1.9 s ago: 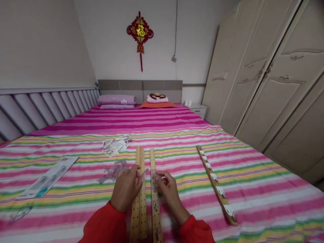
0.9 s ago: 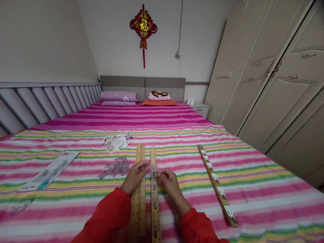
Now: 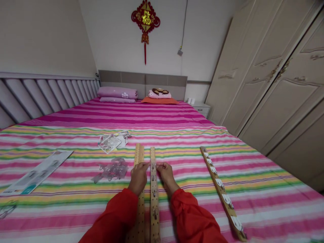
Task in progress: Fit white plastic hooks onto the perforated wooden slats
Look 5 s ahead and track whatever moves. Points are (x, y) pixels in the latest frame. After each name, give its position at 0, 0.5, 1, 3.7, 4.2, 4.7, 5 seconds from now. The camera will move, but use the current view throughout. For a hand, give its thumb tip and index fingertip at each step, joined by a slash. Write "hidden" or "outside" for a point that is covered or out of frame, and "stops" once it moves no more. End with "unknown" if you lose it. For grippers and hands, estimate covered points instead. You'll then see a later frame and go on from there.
clear adhesive hook: (153, 167) (153, 167) (153, 167) (156, 185) stops
clear adhesive hook: hidden hidden hidden hidden (97, 187) (99, 184) (107, 177)
right hand: (156, 166)/(157, 165) (155, 165)/(156, 166) (155, 166)/(157, 166) (167, 201)/(169, 195) (167, 202)/(169, 195) (167, 201)/(169, 195) (169, 200)/(169, 195)

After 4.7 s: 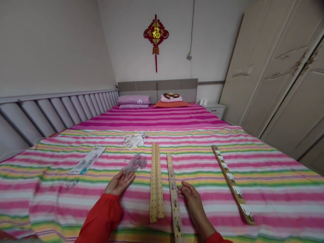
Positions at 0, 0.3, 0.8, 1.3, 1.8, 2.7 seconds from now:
clear adhesive hook: (128, 170) (134, 164) (168, 174) (172, 175) (175, 160) (170, 165)
left hand: (125, 171)/(125, 168) (134, 167)/(132, 166) (165, 172)/(163, 171) (171, 169)/(168, 166) (166, 159)/(167, 157) (163, 167)/(170, 162)
right hand: (181, 185)/(182, 182) (182, 184)/(183, 182) (178, 177)/(176, 177) (176, 176)/(175, 178) (176, 162)/(178, 164) (173, 164)/(174, 165)

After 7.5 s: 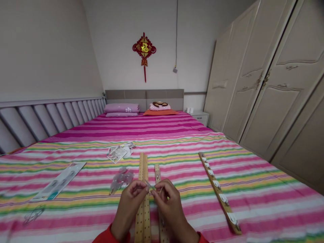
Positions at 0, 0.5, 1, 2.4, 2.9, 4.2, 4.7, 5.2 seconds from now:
clear adhesive hook: (150, 187) (157, 180) (159, 182) (157, 162) (157, 165) stops
left hand: (150, 187)/(146, 187) (154, 179)/(151, 174) (158, 184)/(158, 180) (156, 165)/(154, 167) (151, 170)/(154, 168) (153, 172)/(157, 167) (153, 172)/(157, 167) (151, 174)/(156, 166)
right hand: (153, 190)/(155, 191) (160, 184)/(162, 189) (162, 185)/(164, 188) (159, 166)/(161, 168) (160, 167)/(161, 168) (159, 169)/(161, 169) (159, 171)/(162, 169) (160, 166)/(163, 170)

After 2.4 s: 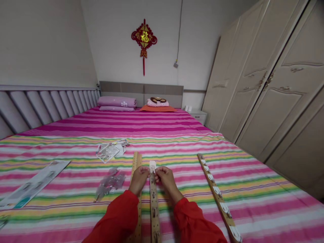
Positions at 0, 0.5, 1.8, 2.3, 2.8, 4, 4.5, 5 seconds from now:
perforated wooden slat with clear hooks: (154, 206) (154, 206) (154, 206) (154, 206) (154, 206) (157, 235) (175, 222) (192, 210)
clear adhesive hook: (153, 167) (153, 169) (151, 169) (152, 170) (152, 170) (211, 168) stops
left hand: (151, 168)/(149, 170) (145, 173)/(149, 170) (147, 174)/(152, 168) (148, 174)/(152, 169) (146, 176)/(151, 167) (120, 210)/(124, 207) (121, 208)/(124, 205) (121, 207)/(123, 204)
right hand: (154, 169)/(156, 171) (155, 169)/(157, 170) (154, 171)/(157, 171) (154, 173)/(158, 171) (155, 168)/(158, 173) outside unknown

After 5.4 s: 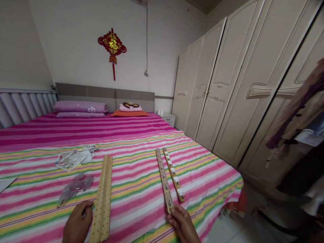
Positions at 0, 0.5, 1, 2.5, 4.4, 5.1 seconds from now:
perforated wooden slat: (107, 196) (107, 196) (107, 196) (114, 197) (121, 198) (120, 197)
clear adhesive hook: hidden hidden hidden (62, 202) (54, 214) (61, 211)
left hand: (90, 206)/(92, 204) (90, 206)/(92, 204) (90, 206)/(92, 205) (89, 208)/(93, 208) (63, 207)/(58, 211) (59, 211)/(59, 211)
right hand: (170, 208)/(169, 207) (174, 203)/(173, 203) (177, 202)/(178, 203) (114, 227)/(112, 239) (121, 231)/(122, 242) (120, 231)/outside

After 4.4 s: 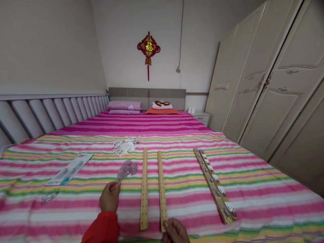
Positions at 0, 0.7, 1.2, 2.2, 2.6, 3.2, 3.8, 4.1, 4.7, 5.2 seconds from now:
clear adhesive hook: (115, 185) (120, 185) (127, 186) (164, 206) (169, 213) (167, 215) (166, 217) (165, 216) (164, 217) (164, 220)
left hand: (120, 182)/(117, 184) (119, 184)/(118, 184) (128, 189)/(127, 187) (158, 207)/(159, 208) (167, 217)/(166, 217) (160, 221)/(162, 220) (154, 223)/(160, 217) (154, 218)/(161, 208) (156, 217)/(163, 209) (156, 217)/(163, 210)
right hand: (165, 219)/(165, 229) (166, 220)/(166, 231) (170, 219)/(169, 233) (171, 214)/(169, 209) (174, 207)/(173, 214) (169, 206)/(172, 211) (167, 207)/(171, 211) (166, 207)/(170, 211) (166, 208)/(169, 210) (168, 212)/(167, 228)

